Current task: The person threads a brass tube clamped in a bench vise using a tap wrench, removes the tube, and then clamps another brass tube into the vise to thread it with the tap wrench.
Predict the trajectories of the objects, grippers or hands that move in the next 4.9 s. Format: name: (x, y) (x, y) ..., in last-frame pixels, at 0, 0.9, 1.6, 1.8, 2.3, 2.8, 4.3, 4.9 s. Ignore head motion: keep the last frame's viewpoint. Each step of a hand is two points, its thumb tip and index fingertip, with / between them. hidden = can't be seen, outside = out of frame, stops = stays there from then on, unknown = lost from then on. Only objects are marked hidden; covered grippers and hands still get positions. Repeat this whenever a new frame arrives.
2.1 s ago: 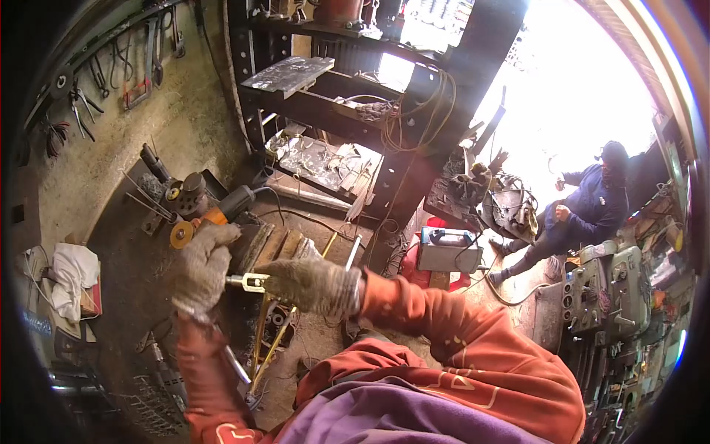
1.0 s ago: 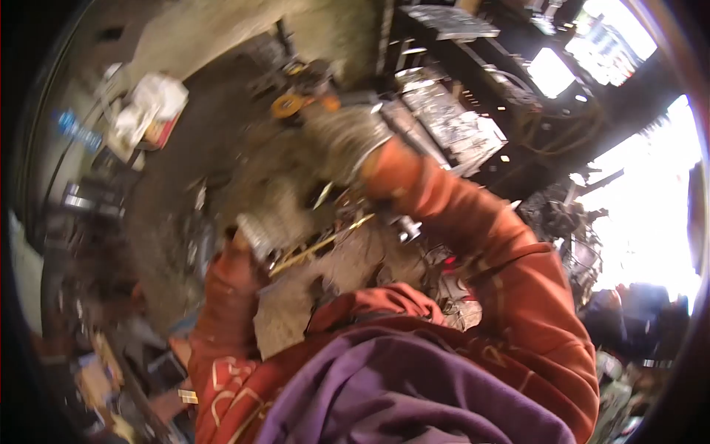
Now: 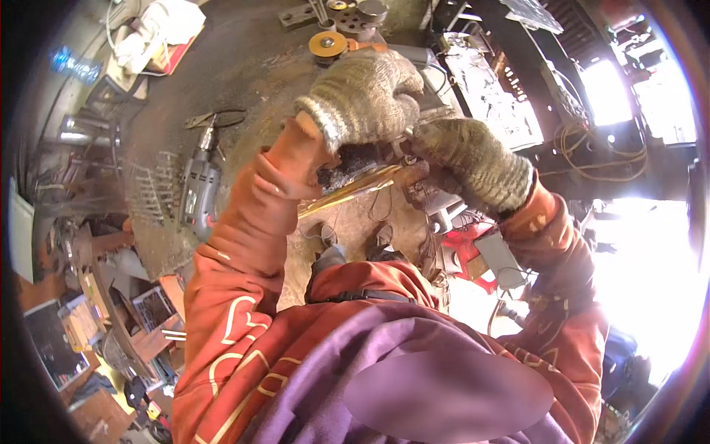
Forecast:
steel tap wrench: (404, 142) hidden (418, 157) (418, 146) (429, 127) hidden (411, 142) (419, 145)
left hand: (406, 97)/(415, 76) (457, 219)/(436, 150) (392, 161)/(387, 139) (390, 123)/(388, 111) (436, 120)/(447, 100) (468, 199)/(437, 147) (424, 189)/(427, 152) (413, 152)/(396, 140)
right hand: (428, 164)/(403, 149) (357, 134)/(344, 117) (416, 172)/(407, 165) (423, 192)/(406, 171) (421, 132)/(410, 159) (331, 170)/(321, 140) (387, 94)/(386, 70) (389, 106)/(385, 81)

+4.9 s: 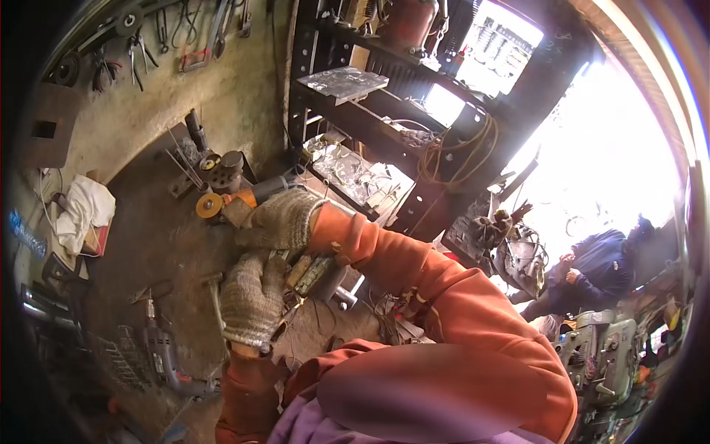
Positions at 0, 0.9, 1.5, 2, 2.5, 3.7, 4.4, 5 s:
left hand: (275, 262)/(266, 259) (258, 257)/(252, 246) (252, 247)/(247, 229) (272, 219)/(267, 189) (261, 227)/(243, 206) (323, 285)/(298, 253) (298, 288)/(272, 257) (249, 241)/(241, 209)
right hand: (247, 241)/(241, 224) (249, 230)/(269, 224) (273, 249)/(271, 245) (285, 262)/(278, 260) (274, 252)/(274, 236) (236, 237)/(225, 224) (249, 239)/(228, 228) (287, 215)/(278, 196)

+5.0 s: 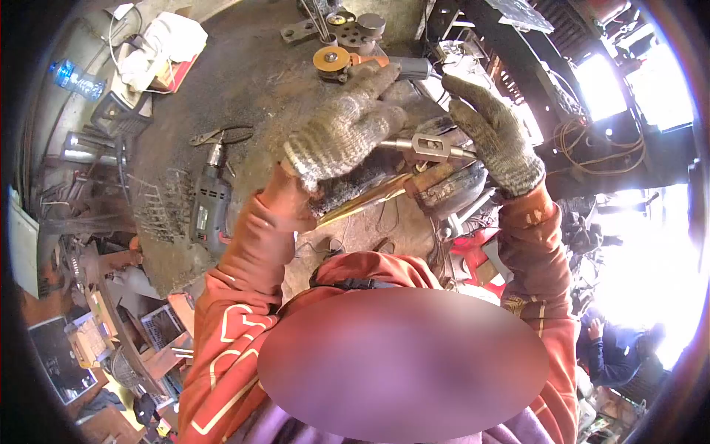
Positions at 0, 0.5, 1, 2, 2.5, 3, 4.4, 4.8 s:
left hand: (398, 117)/(401, 74) (409, 100)/(417, 76) (402, 82)/(390, 72) (420, 185)/(411, 174) (414, 137)/(397, 130) (460, 88)/(450, 77) (428, 78)/(430, 52) (438, 156)/(429, 108)
right hand: (454, 108)/(449, 81) (454, 154)/(429, 129) (439, 135)/(436, 103) (417, 112)/(408, 113) (455, 159)/(436, 142) (439, 177)/(427, 178) (420, 172)/(448, 102) (394, 55)/(401, 15)

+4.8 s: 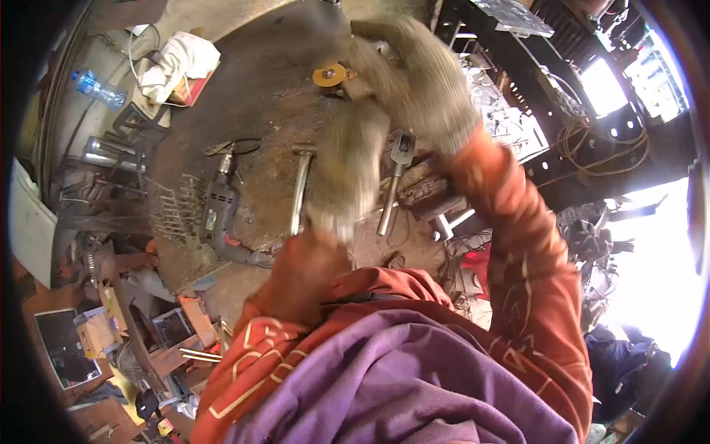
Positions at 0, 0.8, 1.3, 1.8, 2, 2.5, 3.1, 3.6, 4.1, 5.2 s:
left hand: (406, 154)/(391, 110) (381, 101)/(388, 83) (468, 216)/(455, 168) (384, 171)/(384, 144) (366, 148)/(370, 129) (390, 84)/(401, 75) (412, 163)/(392, 134) (361, 119)/(346, 104) (364, 96)/(375, 81) (421, 183)/(413, 149)
right hand: (346, 66)/(357, 30) (385, 172)/(407, 90) (323, 63)/(338, 38) (369, 110)/(362, 83) (392, 110)/(389, 83) (401, 149)/(418, 98) (371, 94)/(367, 67) (420, 146)/(433, 136) (425, 111)/(417, 74) (348, 94)/(342, 79)

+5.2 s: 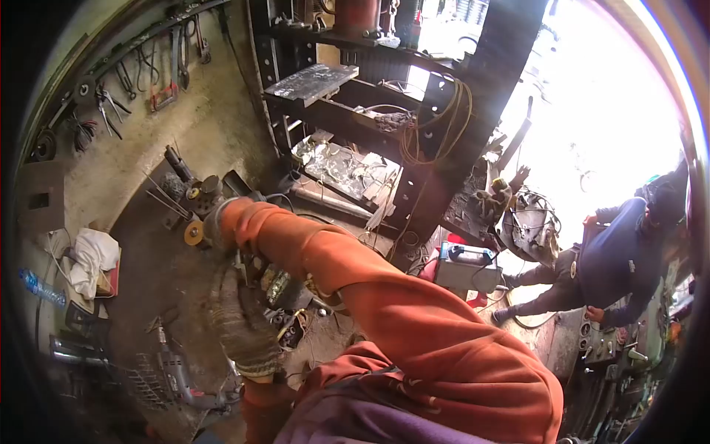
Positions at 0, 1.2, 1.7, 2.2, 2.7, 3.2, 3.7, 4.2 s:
left hand: (247, 291)/(232, 273) (260, 291)/(246, 272) (207, 284)/(203, 273) (223, 222)/(219, 215) (261, 278)/(235, 269) (202, 241)/(206, 234) (220, 206)/(229, 210) (211, 279)/(212, 256)
right hand: (205, 246)/(198, 235) (204, 236)/(195, 220) (228, 266)/(221, 246) (204, 325)/(179, 284) (205, 248)/(205, 242) (264, 298)/(275, 273) (206, 310)/(192, 273) (194, 222)/(204, 197)

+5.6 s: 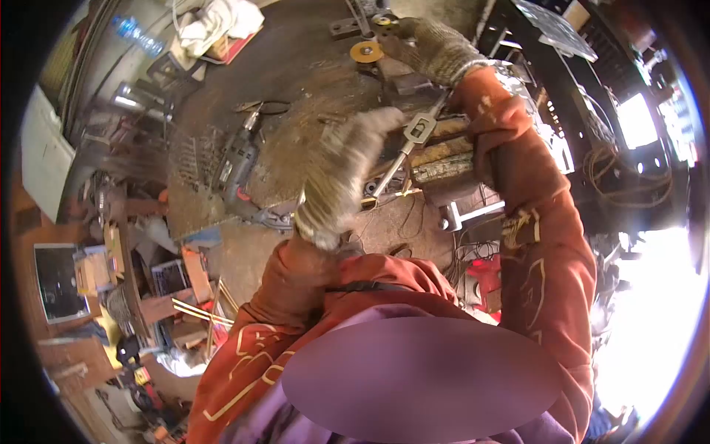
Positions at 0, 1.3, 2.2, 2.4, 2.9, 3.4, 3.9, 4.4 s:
steel tap wrench: (419, 128) (422, 120) (431, 141) (457, 132) (420, 125) stops
left hand: (391, 135)/(395, 120) (409, 104)/(411, 88) (507, 89)/(504, 93) (507, 90)/(505, 78) (381, 76)/(387, 55) (485, 65)/(465, 72) (497, 119)/(476, 109) (493, 198)/(515, 180)
right hand: (386, 56)/(396, 29) (401, 43)/(413, 23) (301, 137)/(315, 75) (325, 88)/(348, 27) (434, 93)/(425, 66) (417, 207)/(478, 159) (419, 195)/(485, 155) (449, 193)/(458, 170)

